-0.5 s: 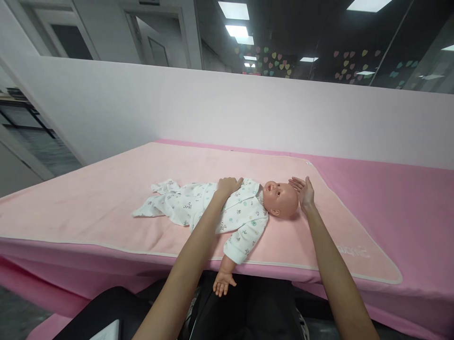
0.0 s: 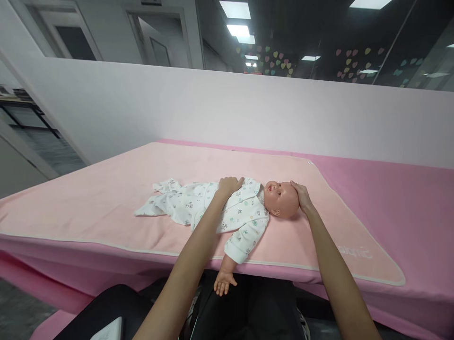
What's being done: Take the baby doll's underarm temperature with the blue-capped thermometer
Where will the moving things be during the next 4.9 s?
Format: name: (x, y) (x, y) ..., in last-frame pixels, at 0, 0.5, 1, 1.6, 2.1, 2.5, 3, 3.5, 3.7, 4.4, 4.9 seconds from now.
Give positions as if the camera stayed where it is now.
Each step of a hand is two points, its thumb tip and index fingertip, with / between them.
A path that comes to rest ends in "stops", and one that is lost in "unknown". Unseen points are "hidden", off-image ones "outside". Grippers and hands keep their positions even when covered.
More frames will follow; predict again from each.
right hand: (290, 181)/(283, 185) (301, 176)/(292, 179) (290, 180)/(283, 188) (291, 181)/(285, 186) (292, 180)/(286, 185) (292, 180)/(284, 185) (290, 182)/(283, 187) (294, 179)/(287, 182) (297, 178)/(289, 180) (301, 176)/(292, 179) (290, 181)/(282, 187)

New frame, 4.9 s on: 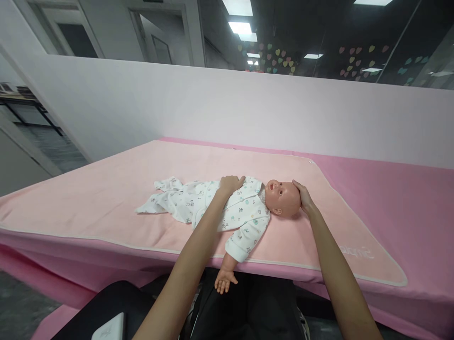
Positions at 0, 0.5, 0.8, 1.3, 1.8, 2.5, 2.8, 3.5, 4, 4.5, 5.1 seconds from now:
blue-capped thermometer: hidden hidden hidden hidden hidden hidden hidden (265, 166) (281, 200) (294, 233) (293, 234)
left hand: (244, 177)/(238, 186) (244, 178)/(238, 186) (244, 177)/(238, 186) (244, 178)/(237, 186) (244, 176)/(239, 183) (259, 193)/(258, 195) (250, 173)/(250, 181) (255, 180)/(255, 185) (260, 190)/(260, 192) (256, 183)/(258, 185) (248, 181)/(252, 180)
right hand: (292, 180)/(283, 186) (294, 179)/(287, 183) (291, 180)/(284, 185) (301, 177)/(292, 179) (293, 180)/(283, 185) (293, 179)/(290, 182) (255, 191)/(254, 198) (280, 169)/(277, 172) (302, 211)/(294, 204) (308, 243)/(305, 237) (255, 192)/(250, 186)

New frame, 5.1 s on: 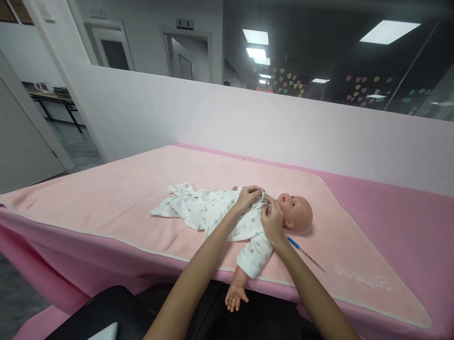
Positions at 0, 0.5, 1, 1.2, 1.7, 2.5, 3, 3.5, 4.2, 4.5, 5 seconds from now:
left hand: (261, 193)/(265, 192) (268, 201)/(268, 200) (265, 203)/(267, 202) (263, 203)/(266, 204) (264, 204)/(263, 198) (263, 205)/(263, 200) (266, 202)/(264, 200) (261, 209)/(266, 202) (243, 204)/(250, 202) (242, 207)/(251, 204) (250, 209)/(252, 206)
right hand: (267, 205)/(263, 197) (269, 204)/(264, 202) (269, 204)/(265, 201) (268, 204)/(265, 202) (267, 205)/(262, 201) (263, 207)/(262, 206) (265, 207)/(264, 202) (265, 206)/(261, 201) (253, 207)/(253, 207) stops

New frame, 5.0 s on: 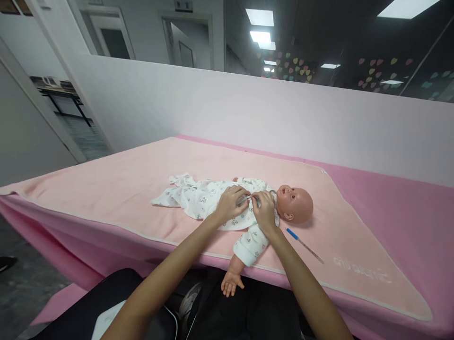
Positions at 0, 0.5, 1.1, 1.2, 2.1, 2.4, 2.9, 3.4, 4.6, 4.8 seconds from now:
left hand: (248, 200)/(250, 197) (245, 200)/(247, 198) (244, 201)/(250, 199) (244, 201)/(250, 199) (244, 200)/(248, 198) (246, 199)/(247, 200) (243, 191)/(235, 202) (227, 181)/(223, 192) (248, 199)/(249, 197) (248, 199)/(249, 198)

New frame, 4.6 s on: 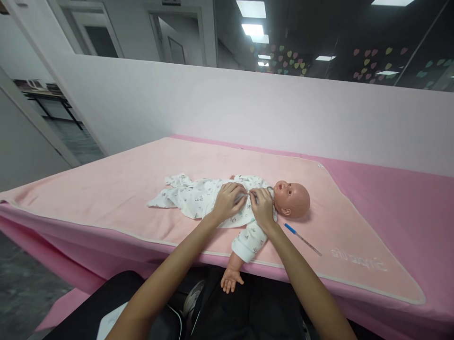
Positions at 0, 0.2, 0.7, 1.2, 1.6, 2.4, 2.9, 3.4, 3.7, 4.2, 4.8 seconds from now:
left hand: (245, 196)/(246, 195) (245, 197)/(246, 196) (242, 194)/(243, 193) (222, 199)/(227, 196) (214, 195)/(224, 190) (228, 199)/(230, 197) (225, 199)/(229, 198) (224, 200)/(230, 194) (224, 199)/(231, 194) (226, 197)/(229, 199) (229, 200)/(230, 198)
right hand: (251, 193)/(248, 195) (251, 193)/(248, 195) (254, 193)/(249, 194) (236, 199)/(233, 199) (231, 198)/(229, 198) stops

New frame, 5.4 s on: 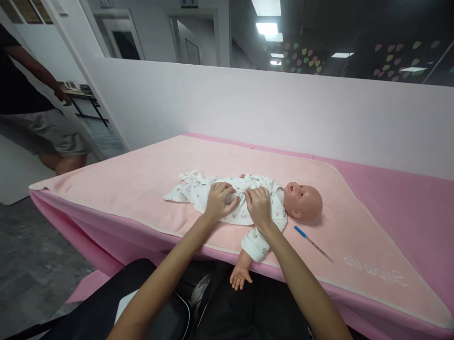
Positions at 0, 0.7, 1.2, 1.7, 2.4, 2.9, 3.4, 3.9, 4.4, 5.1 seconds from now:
left hand: (238, 197)/(235, 195) (233, 191)/(227, 198) (230, 190)/(230, 188) (227, 185)/(224, 184) (231, 187)/(228, 184) (237, 193)/(230, 185) (223, 184)/(224, 184) (224, 195)/(228, 185) (221, 192)/(224, 184) (231, 195)/(234, 197)
right hand: (246, 193)/(245, 195) (252, 191)/(251, 194) (251, 192)/(253, 189) (250, 193)/(252, 190) (250, 193)/(252, 189) (250, 193)/(253, 189) (250, 193)/(252, 189) (250, 193)/(252, 189) (250, 193)/(252, 189) (252, 192)/(255, 182)

